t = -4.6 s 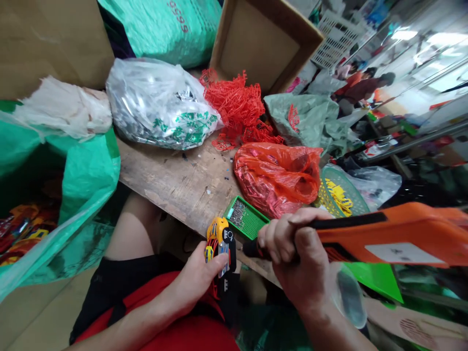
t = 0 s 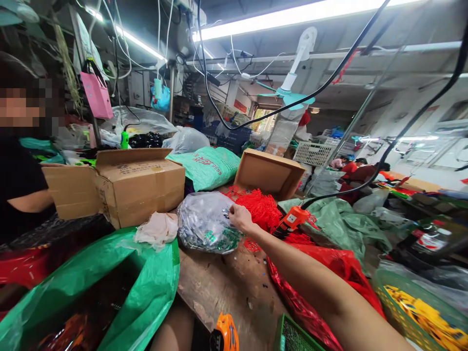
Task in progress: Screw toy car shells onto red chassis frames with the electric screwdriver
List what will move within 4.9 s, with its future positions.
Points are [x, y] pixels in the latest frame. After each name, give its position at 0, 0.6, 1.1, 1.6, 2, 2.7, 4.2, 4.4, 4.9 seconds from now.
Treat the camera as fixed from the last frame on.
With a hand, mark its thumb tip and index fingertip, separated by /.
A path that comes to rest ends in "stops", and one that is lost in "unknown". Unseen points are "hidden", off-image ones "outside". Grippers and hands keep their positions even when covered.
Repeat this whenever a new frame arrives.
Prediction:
yellow, red and black toy car: hidden hidden hidden [228, 350] outside outside outside outside outside
small silver car side part: [229, 212] [229, 209] [236, 257] outside outside outside outside outside outside
right hand: [225, 213]/[227, 210] [226, 206]/[228, 204] [235, 260]/[235, 255] outside outside outside outside outside outside

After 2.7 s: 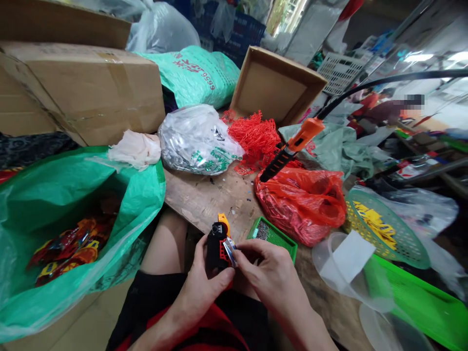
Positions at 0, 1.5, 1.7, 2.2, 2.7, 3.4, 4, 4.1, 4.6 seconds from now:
small silver car side part: [230, 253] [224, 251] [225, 253] [223, 253] [221, 252] [216, 253] [217, 255] [220, 255] [220, 260]
left hand: [235, 264]/[216, 235] [230, 263]/[215, 240] [231, 265]/[215, 240] [231, 265]/[214, 240] [226, 262]/[212, 241] [223, 265]/[212, 239] [219, 260]/[214, 238] [222, 260]/[215, 237] [226, 260]/[214, 238]
right hand: [236, 252]/[230, 255] [230, 252]/[225, 251] [232, 253]/[226, 253] [229, 253]/[225, 253] [225, 252]/[226, 257] [217, 254]/[223, 241] [214, 256]/[223, 236] [215, 254]/[224, 233] [216, 252]/[223, 233]

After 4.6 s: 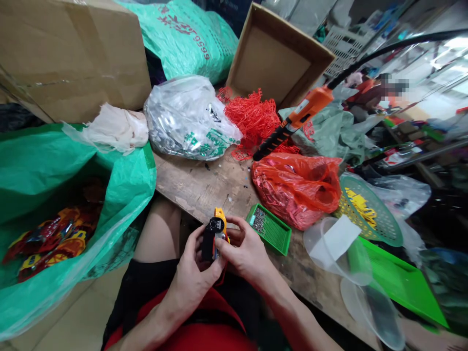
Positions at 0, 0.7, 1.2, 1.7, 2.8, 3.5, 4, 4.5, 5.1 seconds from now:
yellow, red and black toy car: [216, 240] [214, 244] [212, 255] [212, 253] [215, 252] [218, 252] [235, 257] [240, 256] [239, 255]
orange electric screwdriver: [292, 124] [292, 124] [292, 124] [292, 124] [292, 124] [310, 137] [333, 195] [332, 194] [329, 195]
small silver car side part: [218, 248] [215, 248] [218, 261] [216, 255] [218, 253] [220, 254] [238, 259] [243, 259] [243, 258]
left hand: [224, 248]/[210, 226] [224, 250]/[208, 228] [223, 256]/[215, 237] [222, 249]/[215, 235] [225, 249]/[216, 239] [226, 247]/[219, 238] [248, 253]/[233, 243] [253, 251]/[236, 242] [253, 251]/[236, 242]
right hand: [214, 240]/[220, 221] [215, 240]/[219, 222] [212, 250]/[211, 231] [213, 243]/[205, 233] [263, 173]/[272, 158] [282, 137]/[288, 136] [302, 188]/[304, 186] [304, 184]/[305, 189] [302, 186]/[304, 190]

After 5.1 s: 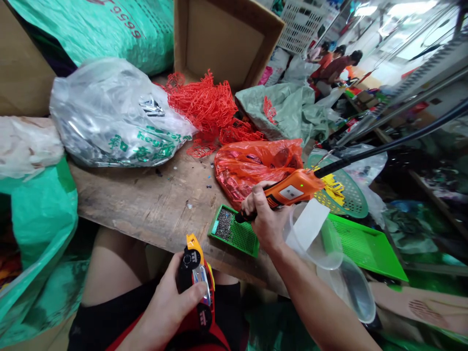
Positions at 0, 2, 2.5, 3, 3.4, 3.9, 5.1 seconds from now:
yellow, red and black toy car: [197, 281] [203, 274] stops
orange electric screwdriver: [279, 195] hidden hidden [261, 301] [309, 254] [276, 200] [272, 198]
small silver car side part: [201, 283] [212, 277] stops

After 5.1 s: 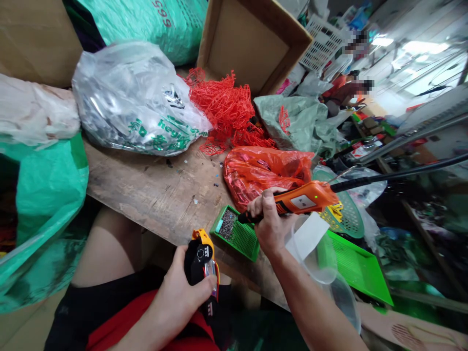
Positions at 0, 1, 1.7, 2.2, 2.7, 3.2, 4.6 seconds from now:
orange electric screwdriver: [286, 204] [288, 206] [289, 207] [299, 207] [387, 304] outside [336, 322]
right hand: [268, 189]/[270, 194] [266, 191]/[272, 197] [267, 192]/[273, 196] [274, 191]/[281, 197] [317, 254]/[312, 272] [287, 328]/[283, 337] [251, 276]/[261, 300]

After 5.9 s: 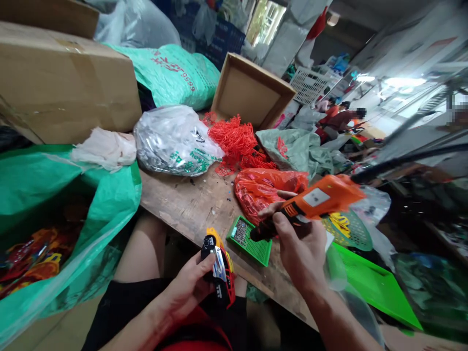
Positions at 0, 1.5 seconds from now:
yellow, red and black toy car: [219, 268] [200, 258]
orange electric screwdriver: [301, 209] [282, 179]
left hand: [217, 251]/[222, 255] [193, 243]/[213, 244]
right hand: [275, 209]/[278, 202] [259, 202]/[285, 180]

